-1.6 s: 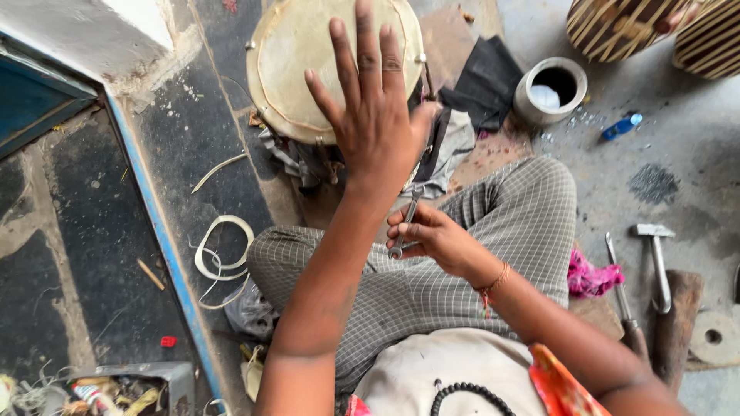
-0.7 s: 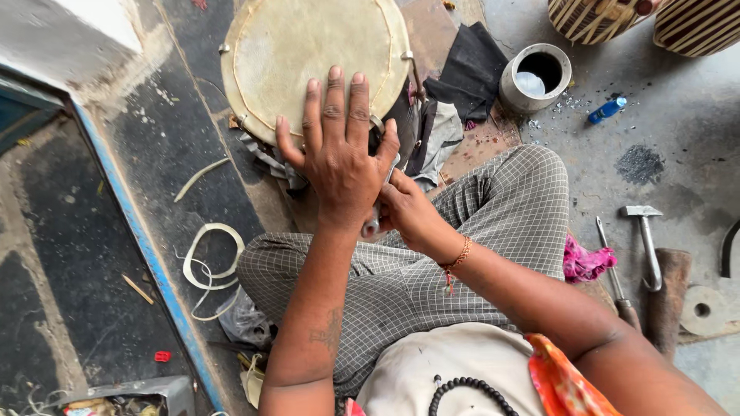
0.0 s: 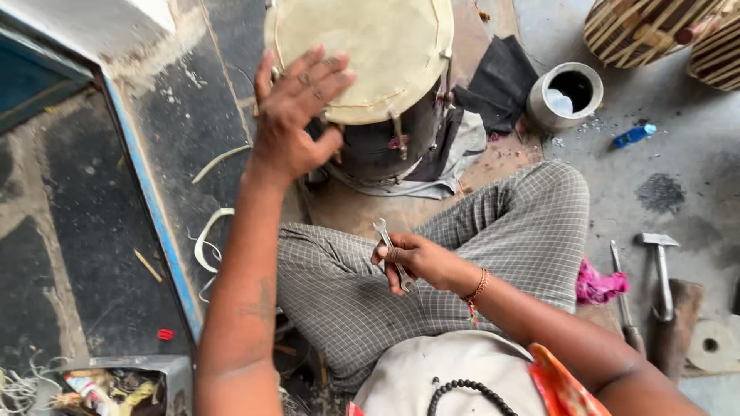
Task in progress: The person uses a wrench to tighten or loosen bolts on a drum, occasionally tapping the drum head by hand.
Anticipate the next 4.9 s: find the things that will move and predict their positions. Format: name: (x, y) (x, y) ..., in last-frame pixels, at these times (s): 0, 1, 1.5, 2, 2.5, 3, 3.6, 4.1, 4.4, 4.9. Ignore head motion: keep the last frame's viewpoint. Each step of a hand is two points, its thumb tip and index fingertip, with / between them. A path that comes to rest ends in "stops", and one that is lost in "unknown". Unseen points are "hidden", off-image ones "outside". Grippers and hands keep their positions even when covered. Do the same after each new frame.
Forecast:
dark drum with cream head and metal bolts: (364, 75) (369, 49) (360, 71) (361, 68) (361, 64) (362, 58) (374, 57) (369, 50) (370, 59) (367, 65)
small steel wrench: (393, 254) (415, 212) (418, 234) (374, 215) (375, 193) (419, 220) (406, 210) (404, 229) (403, 240) (402, 258)
left hand: (337, 126)/(352, 76) (403, 126)/(361, 52) (329, 137)/(280, 56) (412, 159)/(388, 78) (402, 131)/(393, 86) (402, 135)/(370, 71) (405, 133)/(348, 60) (417, 133)/(395, 60) (414, 129)/(398, 78) (400, 151)/(360, 92)
right hand: (379, 253)/(379, 268) (411, 216)/(396, 211) (411, 228)/(398, 226) (369, 206)/(367, 211) (369, 189)/(361, 186) (414, 218)/(396, 218) (401, 209)/(387, 203) (367, 169)/(358, 170) (376, 175)/(361, 168) (388, 245)/(394, 263)

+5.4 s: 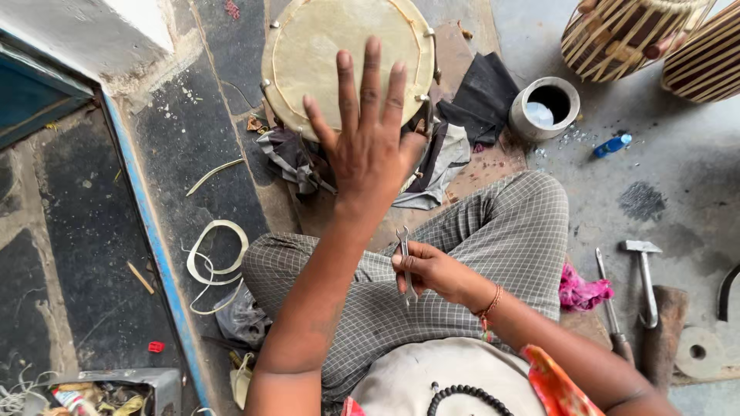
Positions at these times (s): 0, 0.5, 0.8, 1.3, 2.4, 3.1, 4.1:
dark drum with cream head and metal bolts: (350, 83) (361, 89) (361, 83) (363, 79) (352, 89) (386, 78) (388, 85)
small steel wrench: (406, 266) (400, 251) (381, 225) (378, 218) (439, 272) (408, 248) (359, 215)
left hand: (419, 139)/(400, 64) (378, 164)/(322, 98) (400, 153)/(342, 85) (402, 135)/(397, 89) (344, 157)/(271, 99) (366, 136)/(320, 50) (402, 162)/(397, 104)
right hand: (396, 257)/(399, 269) (398, 244)/(386, 246) (380, 219)/(369, 225) (376, 196)/(364, 196) (441, 287)/(436, 284) (407, 250)/(395, 253) (360, 193)/(350, 190)

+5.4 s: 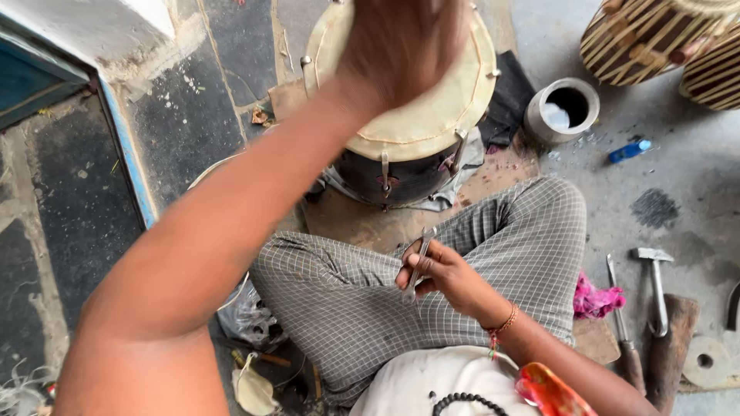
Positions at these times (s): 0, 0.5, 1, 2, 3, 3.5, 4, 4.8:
dark drum with cream head and metal bolts: (400, 102) (400, 102) (403, 97) (395, 109) (363, 107) (383, 98) (391, 100) (393, 98)
small steel wrench: (419, 263) (436, 270) (423, 271) (438, 284) (429, 278) (425, 272) (433, 265) (448, 264)
left hand: (448, 39)/outside (361, 124)/(325, 51) (449, 182)/(420, 104) (362, 172)/(313, 127) (356, 188)/(306, 105) (378, 116)/(323, 48) (409, 145)/(359, 94) (382, 148)/(307, 83)
right hand: (413, 254)/(407, 262) (429, 259)/(423, 265) (420, 265)/(414, 270) (431, 276)/(427, 280) (423, 272)/(419, 275) (421, 269)/(414, 267) (429, 264)/(419, 262) (447, 259)/(437, 256)

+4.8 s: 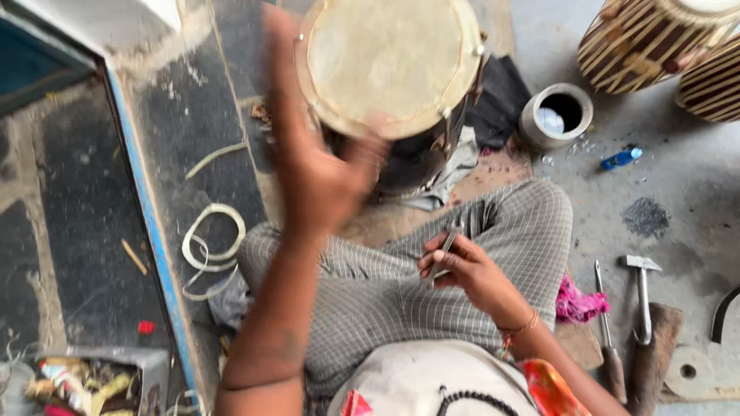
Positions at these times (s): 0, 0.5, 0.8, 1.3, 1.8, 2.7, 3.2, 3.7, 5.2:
dark drum with cream head and metal bolts: (390, 81) (402, 81) (388, 89) (373, 97) (377, 82) (378, 82) (352, 89) (359, 68) (362, 81)
small steel wrench: (441, 257) (429, 258) (433, 261) (425, 260) (413, 252) (417, 250) (427, 234) (386, 198) (423, 237)
left hand: (377, 133)/(300, 60) (373, 148)/(342, 43) (392, 163)/(331, 93) (355, 166)/(307, 92) (436, 182)/(411, 95) (431, 173)/(381, 105) (353, 143)/(319, 63) (430, 133)/(389, 58) (368, 144)/(283, 79)
right hand: (439, 252)/(430, 248) (426, 256)/(417, 254) (430, 257)/(421, 256) (423, 258)/(415, 255) (413, 247)/(401, 245) (416, 243)/(406, 246) (425, 228)/(412, 228) (386, 183)/(376, 175) (420, 233)/(404, 224)

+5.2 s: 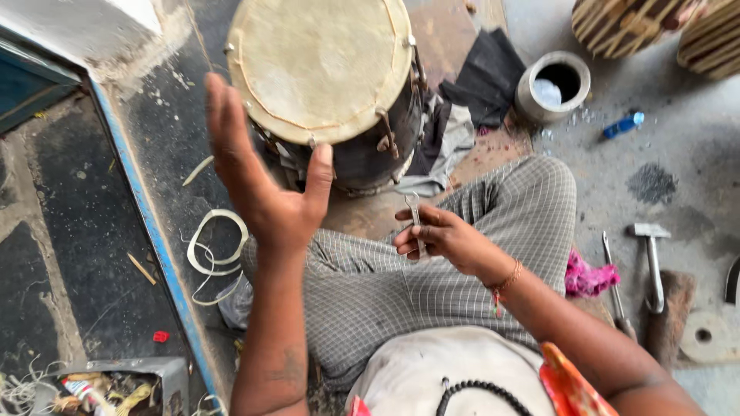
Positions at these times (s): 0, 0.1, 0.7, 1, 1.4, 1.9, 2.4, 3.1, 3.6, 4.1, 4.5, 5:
dark drum with cream head and metal bolts: (330, 81) (330, 81) (329, 71) (326, 66) (325, 67) (322, 73) (338, 71) (328, 67) (326, 68) (326, 64) (325, 75) (336, 73)
small steel wrench: (419, 229) (416, 231) (381, 190) (395, 186) (426, 182) (426, 213) (402, 206) (396, 185) (420, 183) (422, 182) (430, 223) (406, 214)
left hand: (344, 146)/(241, 92) (343, 160)/(263, 91) (415, 120)/(361, 55) (397, 109)/(366, 71) (395, 111)/(366, 72) (381, 142)/(306, 88) (408, 144)/(377, 60) (400, 104)/(371, 67) (396, 106)/(368, 68) (400, 107)/(369, 67) (383, 152)/(311, 92) (411, 136)/(373, 54)
right hand: (415, 226)/(398, 217) (412, 221)/(397, 214) (381, 177)/(377, 181) (384, 180)/(387, 187) (408, 183)/(414, 192) (419, 209)/(408, 206) (401, 196)/(394, 201) (375, 195)/(387, 182) (410, 204)/(414, 186) (407, 194)/(411, 193) (416, 210)/(401, 213) (403, 195)/(397, 205)

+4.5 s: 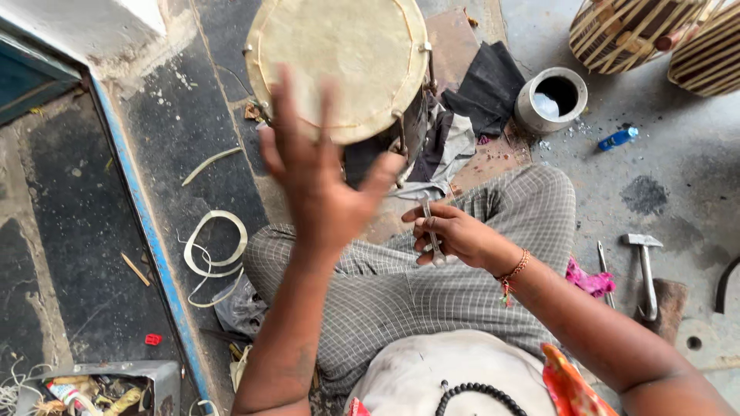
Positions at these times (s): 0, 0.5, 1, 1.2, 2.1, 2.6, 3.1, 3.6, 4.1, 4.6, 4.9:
small steel wrench: (432, 231) (409, 221) (398, 195) (405, 196) (403, 213) (379, 193) (425, 169) (381, 188) (434, 184) (375, 194) hidden
left hand: (393, 157)/(329, 94) (419, 143)/(388, 61) (414, 113)/(391, 72) (409, 114)/(389, 77) (405, 113)/(388, 72) (406, 111)/(389, 68) (404, 110)/(388, 69) (403, 113)/(386, 73) stops
right hand: (419, 218)/(403, 220) (407, 202)/(400, 212) (387, 185)/(387, 185) (380, 205)/(391, 194) (399, 205)/(396, 209) (383, 178)/(376, 181) (426, 164)/(426, 184) (371, 183)/(369, 186) (416, 170)/(415, 190) (368, 188)/(368, 190) (371, 175)/(359, 176)

